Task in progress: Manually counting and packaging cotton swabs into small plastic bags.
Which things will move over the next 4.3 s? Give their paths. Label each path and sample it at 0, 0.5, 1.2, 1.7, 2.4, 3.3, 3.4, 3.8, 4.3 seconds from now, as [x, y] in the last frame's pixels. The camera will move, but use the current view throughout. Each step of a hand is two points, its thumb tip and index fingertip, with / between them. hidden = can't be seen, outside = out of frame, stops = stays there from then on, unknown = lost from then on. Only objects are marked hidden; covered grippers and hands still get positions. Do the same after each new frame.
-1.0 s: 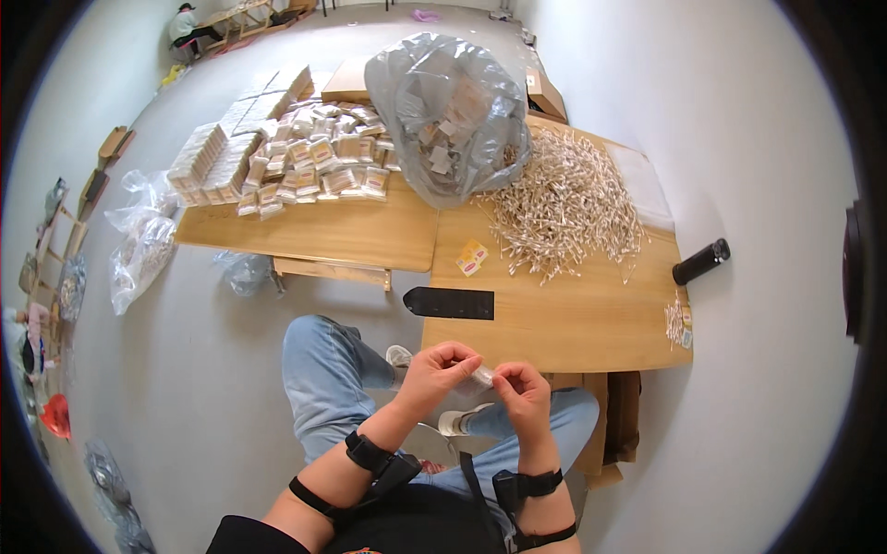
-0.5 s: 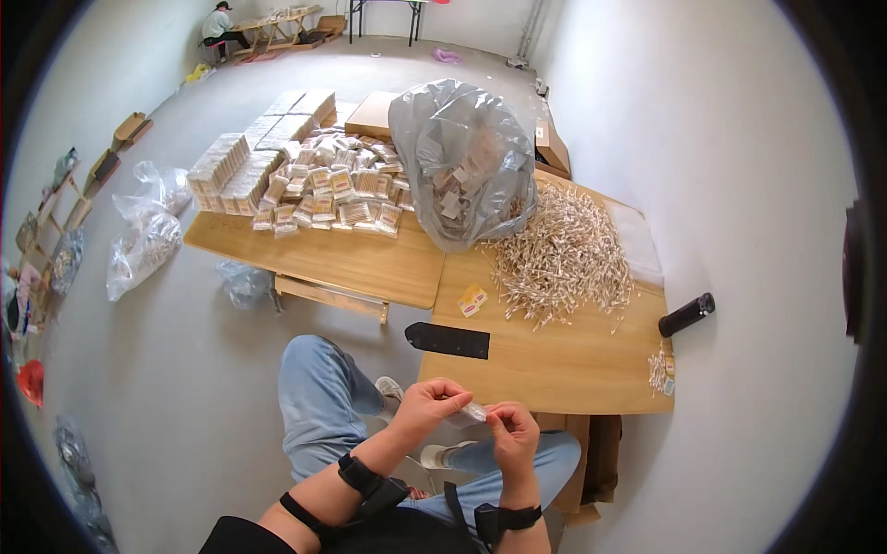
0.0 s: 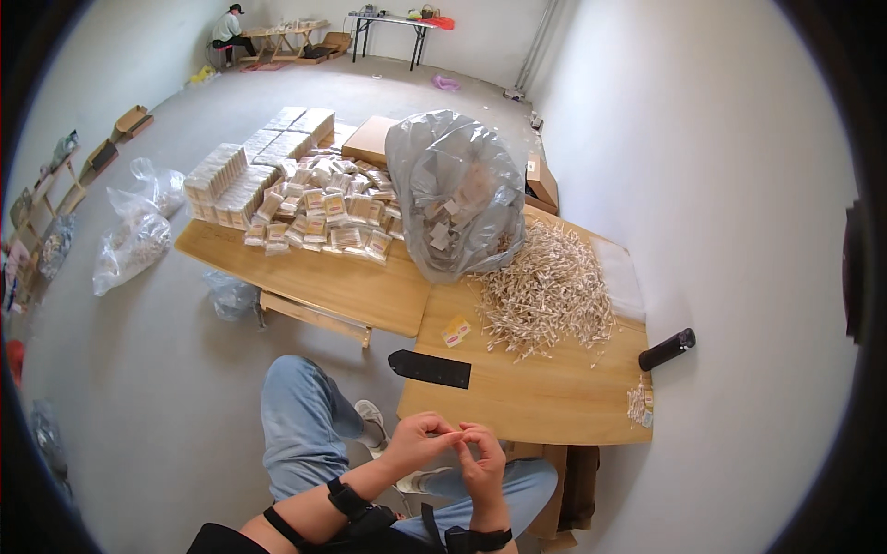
small clear bag filled with cotton swabs: [455, 446] [454, 440] [458, 455] [454, 446] [454, 429] [475, 447] [470, 446] [434, 471] [437, 454]
left hand: [458, 437]/[453, 436] [449, 428]/[444, 429] [453, 453]/[449, 447] [449, 443]/[445, 438] [447, 443]/[445, 427] [467, 466]/[467, 446] [462, 458]/[464, 443] [445, 455]/[443, 450] [437, 441]/[436, 440]
right hand: [456, 441]/[461, 439] [466, 443]/[472, 442] [471, 455]/[478, 453] [463, 448]/[467, 444] [490, 422]/[491, 422] [483, 422]/[476, 428] [485, 421]/[476, 427] [447, 443]/[446, 449] [447, 450]/[455, 453]

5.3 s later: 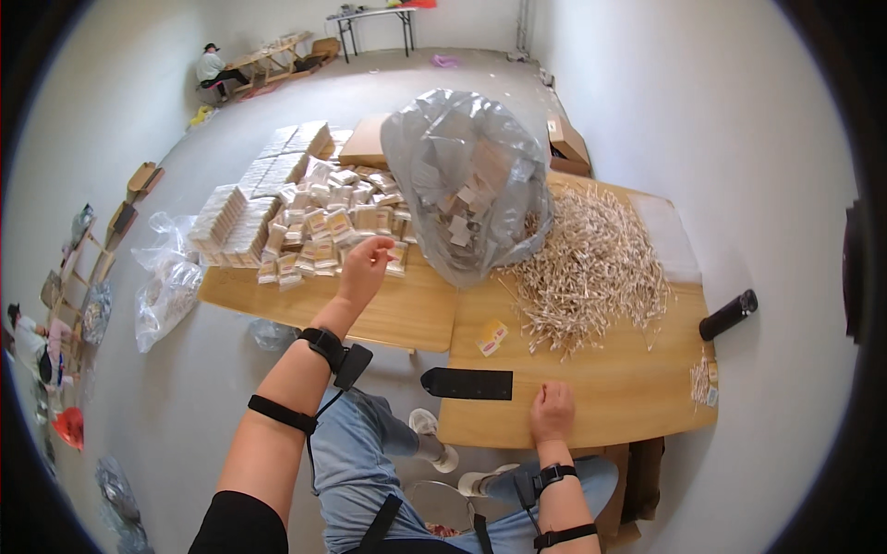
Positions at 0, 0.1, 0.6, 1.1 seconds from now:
left hand: [383, 248]/[389, 240] [406, 257]/[412, 250] [451, 237]/[460, 226] [428, 243]/[431, 238]

